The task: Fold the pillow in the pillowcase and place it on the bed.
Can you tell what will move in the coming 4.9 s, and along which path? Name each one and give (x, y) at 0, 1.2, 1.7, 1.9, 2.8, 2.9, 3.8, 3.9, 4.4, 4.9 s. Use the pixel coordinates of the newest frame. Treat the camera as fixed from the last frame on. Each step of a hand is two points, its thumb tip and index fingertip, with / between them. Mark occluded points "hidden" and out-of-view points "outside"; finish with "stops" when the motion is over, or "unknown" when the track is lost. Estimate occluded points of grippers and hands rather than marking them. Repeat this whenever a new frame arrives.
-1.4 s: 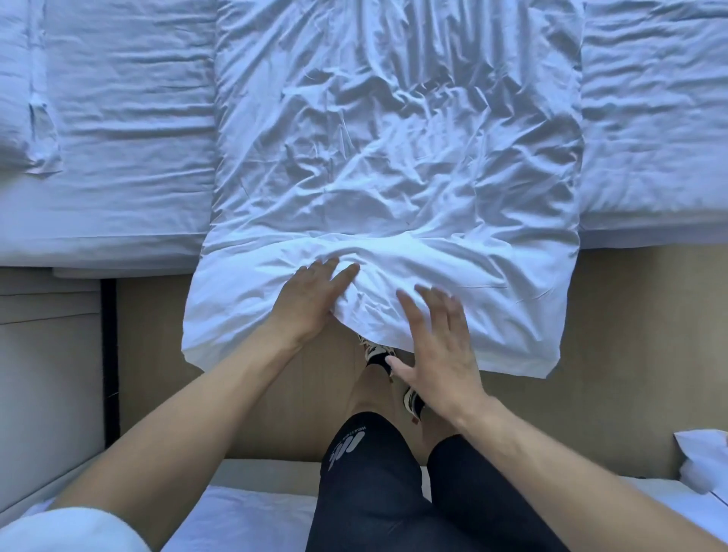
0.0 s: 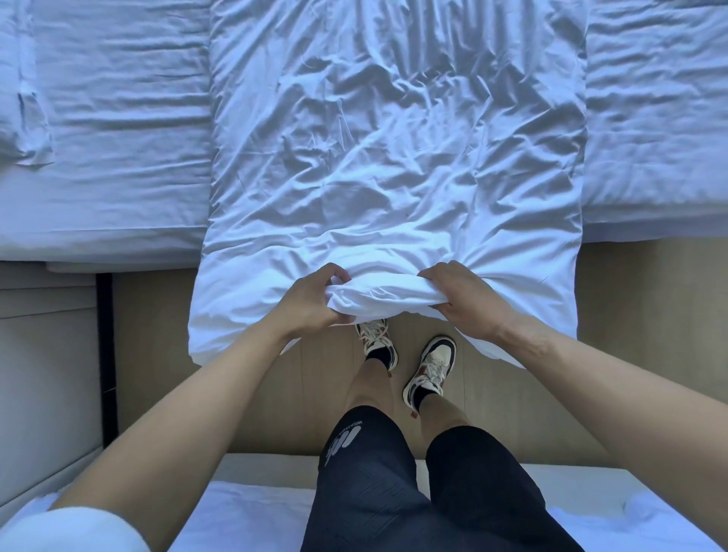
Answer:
white duvet: (398, 137) (396, 141) (397, 152) (397, 162) (370, 187) (371, 190) (383, 144) (382, 132) (418, 238) (409, 238)
left hand: (354, 317)/(349, 286) (375, 303)/(328, 306) (356, 349)/(344, 327) (355, 334)/(349, 311) (328, 264)/(351, 255) (323, 264)/(349, 250) (320, 308)/(330, 299) (314, 315)/(322, 304) (331, 477)/(340, 457) (337, 450)/(352, 454)
right hand: (434, 303)/(422, 280) (415, 325)/(428, 277) (439, 339)/(445, 295) (431, 337)/(435, 302) (437, 255)/(417, 244) (437, 256)/(418, 245) (437, 297)/(432, 296) (437, 302)/(439, 302) (469, 467)/(474, 459) (458, 449)/(457, 446)

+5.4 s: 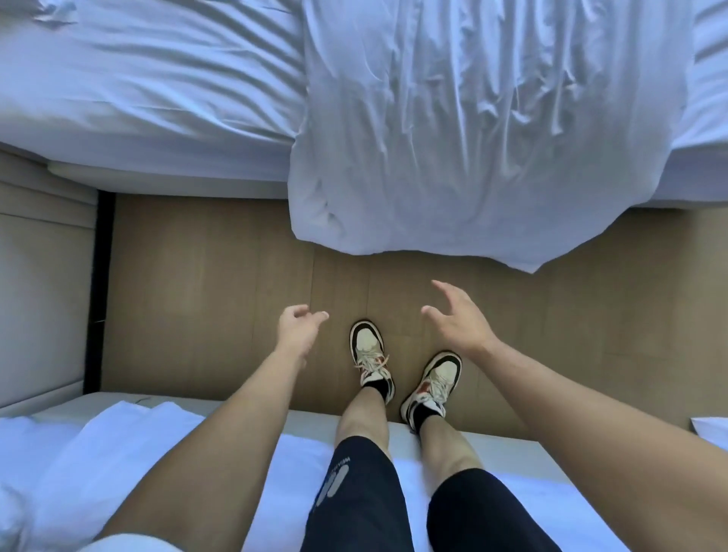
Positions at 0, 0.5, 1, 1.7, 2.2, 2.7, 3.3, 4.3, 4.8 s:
white duvet: (489, 91) (434, 147) (470, 139) outside outside outside outside outside outside
left hand: (326, 307)/(307, 303) (331, 223)/(325, 210) (326, 258)/(340, 252) (360, 173)/(402, 192) (388, 272)/(424, 219) (484, 16)/outside unknown
right hand: (421, 303)/(430, 276) (374, 251)/(383, 222) (384, 276)/(413, 249) (434, 286)/(472, 198) (448, 279)/(430, 245) (443, 329)/(591, 246) (457, 233)/(558, 177) outside outside

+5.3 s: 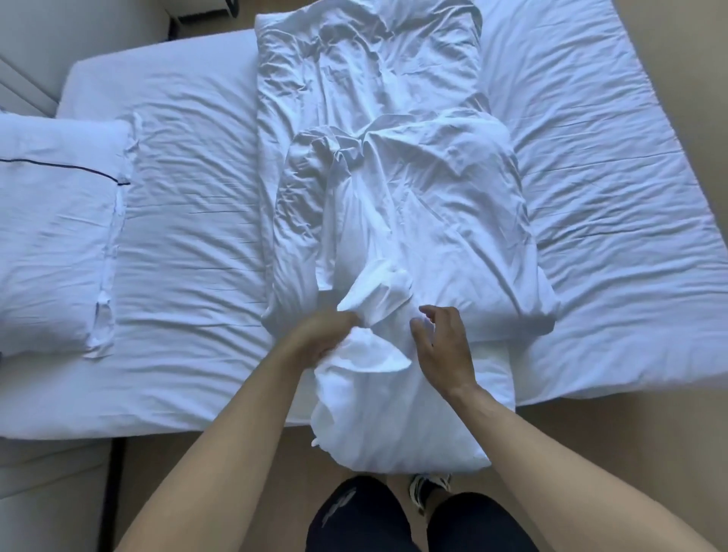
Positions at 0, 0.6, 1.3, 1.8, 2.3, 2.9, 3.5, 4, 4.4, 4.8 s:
white duvet: (392, 228) (404, 207) (385, 177) (385, 145) (380, 147) (389, 154) (392, 157) (401, 130) (389, 157) (386, 150)
left hand: (359, 324)/(355, 333) (410, 160)/(423, 152) (342, 235)/(350, 237) (301, 165)/(289, 168) (343, 166)/(331, 178) (372, 126)/(355, 142) (371, 110)/(358, 114) (375, 117)/(344, 122) (367, 146)/(348, 138) (343, 141)/(333, 155)
right hand: (417, 320)/(420, 310) (382, 358)/(445, 291) (470, 196)/(452, 175) (441, 108)/(442, 119) (435, 187)/(427, 162) (480, 162)/(494, 162) (503, 188)/(538, 188) (517, 84)/(530, 84) (477, 143)/(502, 166) (473, 132)/(490, 147)

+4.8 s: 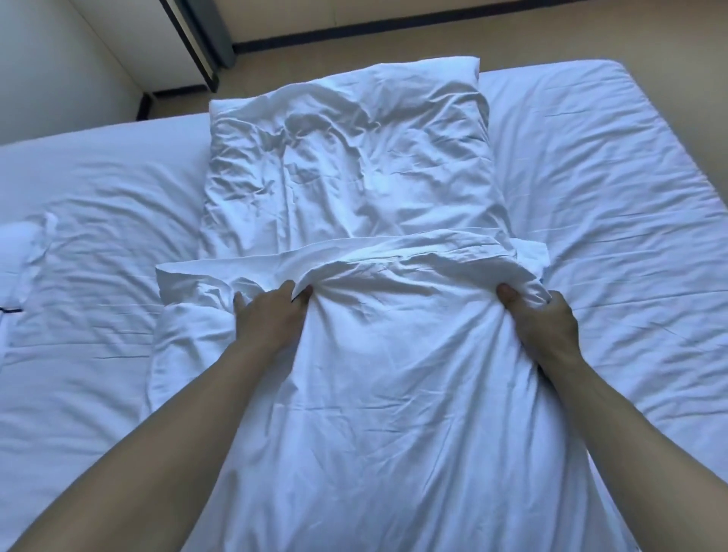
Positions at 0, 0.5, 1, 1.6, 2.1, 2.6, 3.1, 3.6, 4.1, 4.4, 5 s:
white duvet: (370, 302) (361, 329) (358, 374) (370, 375) (360, 359) (362, 349) (362, 372) (378, 365) (387, 340) (384, 317) (347, 195)
left hand: (306, 286)/(292, 302) (195, 397)/(182, 432) outside outside (322, 396)/(296, 347) (392, 370)/(366, 321) (388, 357)/(367, 320) (280, 430)/(243, 394) (304, 395)/(270, 361) (329, 347)/(298, 316) (326, 129)/(300, 98)
right hand: (503, 285)/(526, 298) (507, 345)/(512, 326) (529, 373)/(541, 394) (594, 444)/(635, 449) (506, 384)/(566, 363) (445, 354)/(460, 316) (447, 334)/(459, 304) (439, 358)/(443, 320) (432, 365)/(433, 326) (427, 342)/(432, 306) (376, 131)/(382, 99)

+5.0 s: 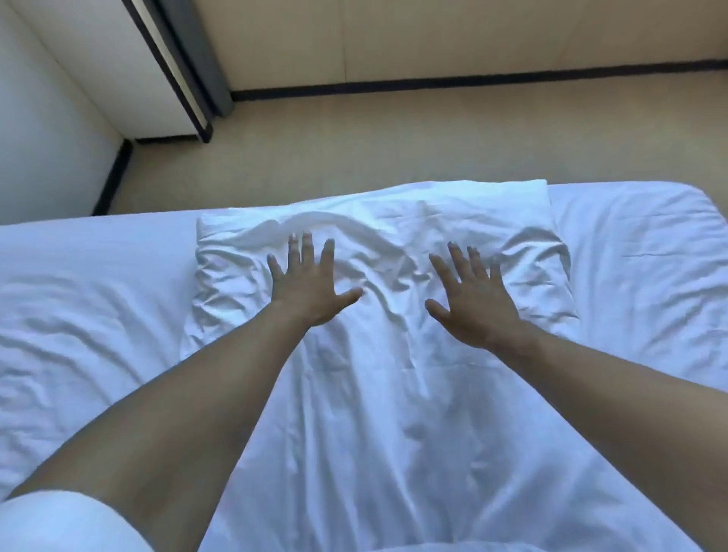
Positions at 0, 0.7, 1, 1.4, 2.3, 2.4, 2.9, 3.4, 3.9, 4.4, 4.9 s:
white duvet: (387, 387) (378, 330) (380, 340) (390, 410) hidden hidden outside hidden outside outside outside
left hand: (361, 290)/(324, 237) (355, 289)/(341, 240) (356, 279)/(330, 231) (338, 310)/(331, 295) unknown
right hand: (431, 297)/(439, 251) (411, 263)/(404, 216) (419, 250)/(411, 239) (436, 297)/(428, 250) unknown

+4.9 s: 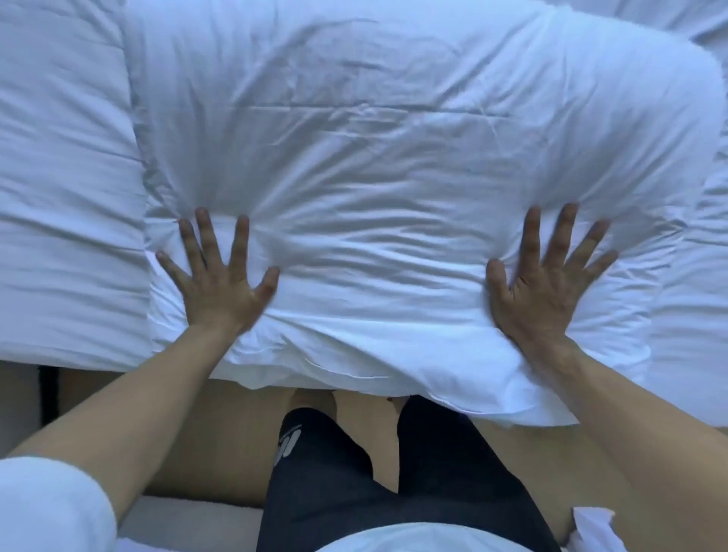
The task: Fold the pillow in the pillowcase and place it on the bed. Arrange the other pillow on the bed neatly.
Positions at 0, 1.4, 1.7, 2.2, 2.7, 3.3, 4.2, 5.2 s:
white duvet: (409, 211) (408, 119) stops
left hand: (275, 268)/(240, 220) outside outside outside outside outside outside outside
right hand: (498, 256)/(540, 212) outside outside outside outside outside outside outside

